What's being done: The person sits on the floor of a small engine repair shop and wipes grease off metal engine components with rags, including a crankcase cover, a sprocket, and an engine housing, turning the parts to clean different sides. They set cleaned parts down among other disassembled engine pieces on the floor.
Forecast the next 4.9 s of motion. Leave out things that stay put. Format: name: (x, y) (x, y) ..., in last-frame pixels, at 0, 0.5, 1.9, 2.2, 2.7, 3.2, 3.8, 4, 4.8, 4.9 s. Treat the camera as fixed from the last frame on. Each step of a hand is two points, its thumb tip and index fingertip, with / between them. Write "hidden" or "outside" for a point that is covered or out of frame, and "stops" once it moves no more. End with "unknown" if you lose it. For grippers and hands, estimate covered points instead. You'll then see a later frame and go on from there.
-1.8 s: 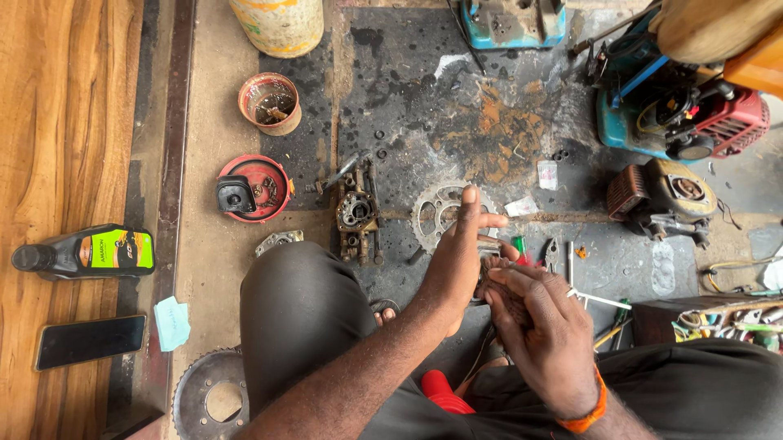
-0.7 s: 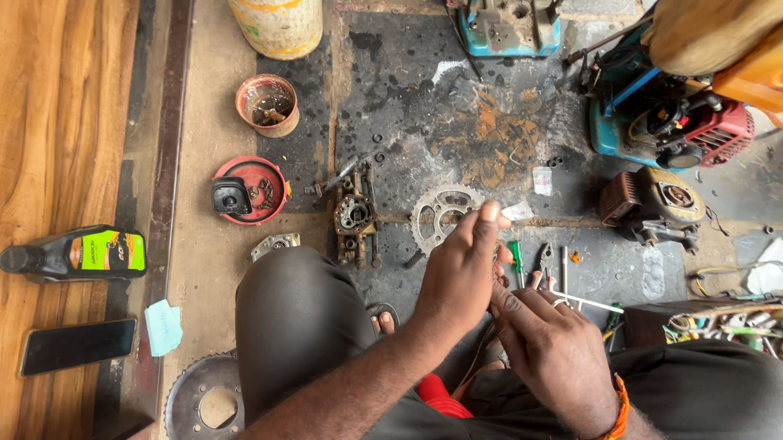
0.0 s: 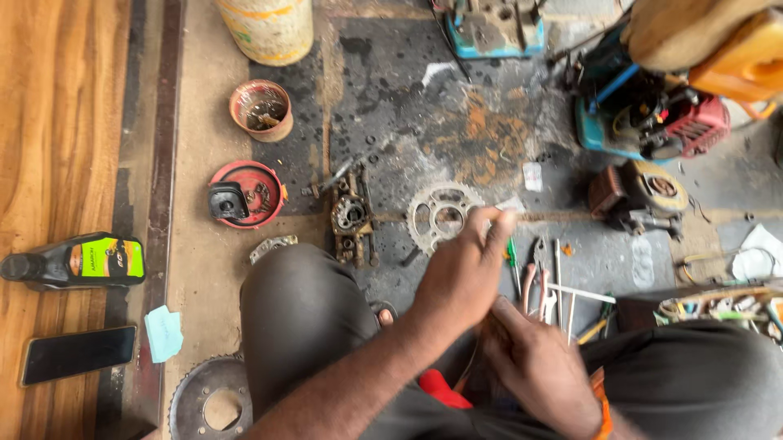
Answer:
square metal engine cover: hidden (471, 262) hidden hidden hidden (467, 250) (462, 260) (467, 227) hidden hidden
brown and blue rag: (495, 361) (541, 324) hidden hidden (498, 263) (532, 260) (498, 255) (472, 259) (502, 280) (503, 284)
left hand: (504, 215)/(499, 223) (436, 185)/(493, 201) (518, 231)/(496, 223) (501, 215)/(490, 221) (491, 198)/(504, 212) (434, 170)/(484, 201) (427, 181)/(484, 208) (427, 183)/(476, 207) (471, 195)/(512, 235) (474, 196)/(510, 234)
right hand: (493, 329)/(474, 289) (530, 306)/(532, 276) (471, 248)/(475, 230) (450, 240)/(455, 224) (482, 230)/(485, 219) (519, 223)/(499, 220) (497, 264)/(506, 229) (463, 270)/(473, 228) (487, 268)/(498, 249) (486, 272)/(496, 254)

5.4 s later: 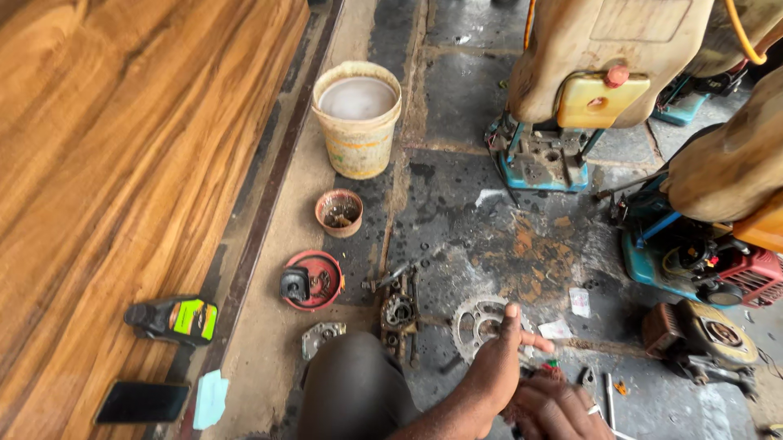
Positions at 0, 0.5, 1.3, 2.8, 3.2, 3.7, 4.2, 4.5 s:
square metal engine cover: hidden (530, 371) (522, 350) (508, 350) (536, 366) (542, 369) (517, 354) (523, 361)
brown and blue rag: (529, 397) (542, 408) (532, 400) (521, 413) outside (563, 410) (515, 408) (550, 400)
left hand: (506, 307)/(548, 355) (511, 316)/(548, 360) (506, 307)/(529, 324) (489, 325)/(507, 307) (494, 345)/(542, 311) (501, 328)/(557, 313) (490, 314)/(525, 299) (489, 309)/(535, 302)
right hand: (516, 413)/(519, 391) (529, 405)/(537, 390) (532, 396)/(537, 382) (509, 412)/(520, 388) (565, 408)/(547, 394) (566, 395)/(557, 367) (520, 418)/(509, 389) (533, 425)/(529, 387)

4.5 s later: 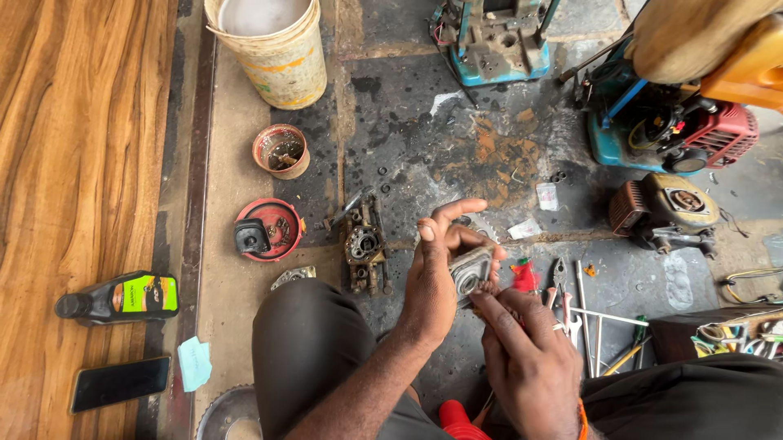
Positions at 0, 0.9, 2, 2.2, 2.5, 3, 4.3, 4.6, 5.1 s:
square metal engine cover: (470, 274) (476, 276) (469, 263) (463, 266) (476, 282) (474, 277) (598, 214) (503, 304) (609, 213)
brown and blue rag: (504, 306) (511, 311) (487, 291) (474, 313) (482, 328) (492, 308) (568, 257) (485, 350) (558, 259)
left hand: (422, 228)/(481, 208) (393, 225)/(488, 201) (422, 223)/(471, 222) (419, 222)/(458, 219) (427, 228)/(485, 242) (438, 227)/(480, 237) (474, 252)/(555, 257) (444, 239)/(507, 238) (488, 255)/(566, 290)
right hand: (490, 333)/(481, 298) (521, 323)/(530, 289) (500, 314)/(492, 280) (480, 327)/(480, 296) (486, 333)/(479, 300) (500, 307)/(502, 299) (611, 226)/(578, 229) (509, 305)/(507, 278) (598, 225)/(585, 213)

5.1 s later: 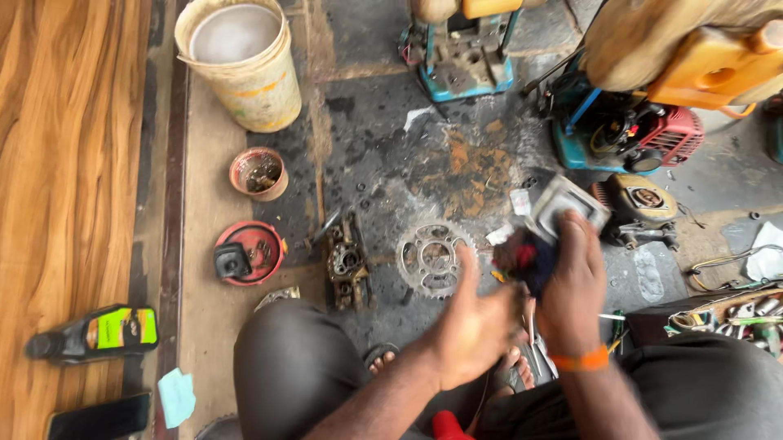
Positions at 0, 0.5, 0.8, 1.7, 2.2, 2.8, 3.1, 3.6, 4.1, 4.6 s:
square metal engine cover: (568, 213) (534, 226) (447, 263) hidden hidden hidden hidden hidden hidden (453, 285)
brown and blue rag: (526, 259) (511, 269) (445, 302) (440, 306) (461, 284) (461, 300) (467, 288) (474, 298) (486, 302) (487, 292)
left hand: (463, 261)/(539, 289) (484, 263)/(517, 268) (430, 223)/(465, 226) (402, 230)/(458, 265) (420, 243)/(459, 257) (417, 248)/(460, 271) (428, 247)/(466, 272) (452, 254)/(458, 270) (465, 269)/(468, 254) (404, 231)/(469, 260)
right hand: (559, 225)/(547, 214) (520, 238)/(521, 235) (448, 316)/(450, 268) (460, 348)/(441, 309) (481, 297)/(473, 265) (473, 324)/(467, 298) (482, 285)/(476, 265) (477, 318)/(466, 288) (497, 300)/(478, 271) (494, 276)/(481, 247)

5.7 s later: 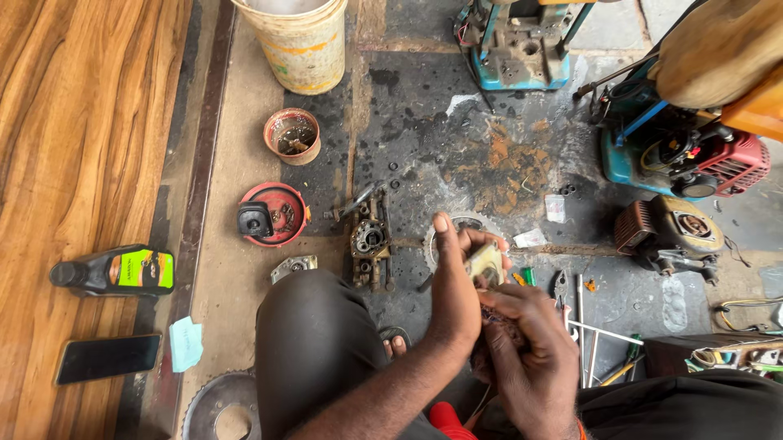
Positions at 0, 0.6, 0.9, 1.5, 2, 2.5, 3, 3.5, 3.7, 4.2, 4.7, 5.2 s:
square metal engine cover: (485, 269) (482, 286) (478, 290) (479, 277) (463, 282) (427, 280) (486, 273) (472, 327) (467, 347) (517, 267) (483, 269) (494, 282)
brown and blue rag: (502, 330) (520, 311) (503, 310) (497, 326) (518, 300) (516, 283) (511, 340) (509, 291) (513, 311) (496, 357) (521, 322) (496, 318)
left hand: (435, 227)/(495, 252) (435, 216)/(501, 264) (435, 214)/(501, 267) (436, 229)/(492, 259) (437, 231)/(474, 257) (429, 218)/(469, 271) (448, 205)/(505, 249) (480, 229)/(510, 292) (491, 240)/(516, 311) (493, 228)/(507, 230) (438, 201)/(496, 223) (461, 215)/(512, 248)
right hand: (492, 318)/(490, 299) (505, 338)/(491, 312) (507, 322)/(497, 304) (488, 300)/(499, 291) (522, 284)/(523, 268) (501, 323)/(492, 300) (500, 313)/(487, 320) (500, 327)/(487, 307) (500, 350)/(483, 330) (513, 314)/(509, 305) (519, 304)/(506, 294) (495, 342)/(489, 321)

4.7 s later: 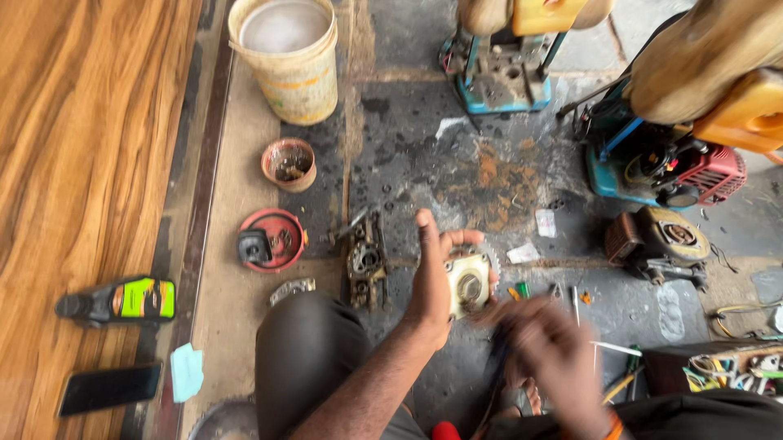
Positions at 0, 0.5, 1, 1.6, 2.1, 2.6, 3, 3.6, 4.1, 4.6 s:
square metal engine cover: (469, 286) (480, 298) (475, 300) (501, 289) (542, 291) (498, 243) (496, 241) (497, 251) (213, 281) (262, 345)
brown and blue rag: (508, 336) (481, 333) (524, 332) (534, 326) (566, 346) (560, 348) (507, 353) (502, 313) hidden hidden
left hand: (423, 223)/(480, 241) (445, 235)/(497, 265) (437, 233)/(491, 264) (451, 237)/(494, 263) (490, 252)/(544, 292) (472, 237)/(525, 242) (466, 235)/(522, 240) (469, 249)/(506, 261) (214, 274)/(222, 266) (269, 336)/(267, 349)
right hand: (504, 318)/(492, 309) (482, 356)/(474, 335) (537, 302)/(524, 294) (537, 297)/(520, 284) (589, 287)/(569, 271) (573, 308)/(560, 299) (503, 350)/(495, 323) (517, 317)/(514, 302) (515, 296)/(505, 286) (530, 292)/(519, 291)

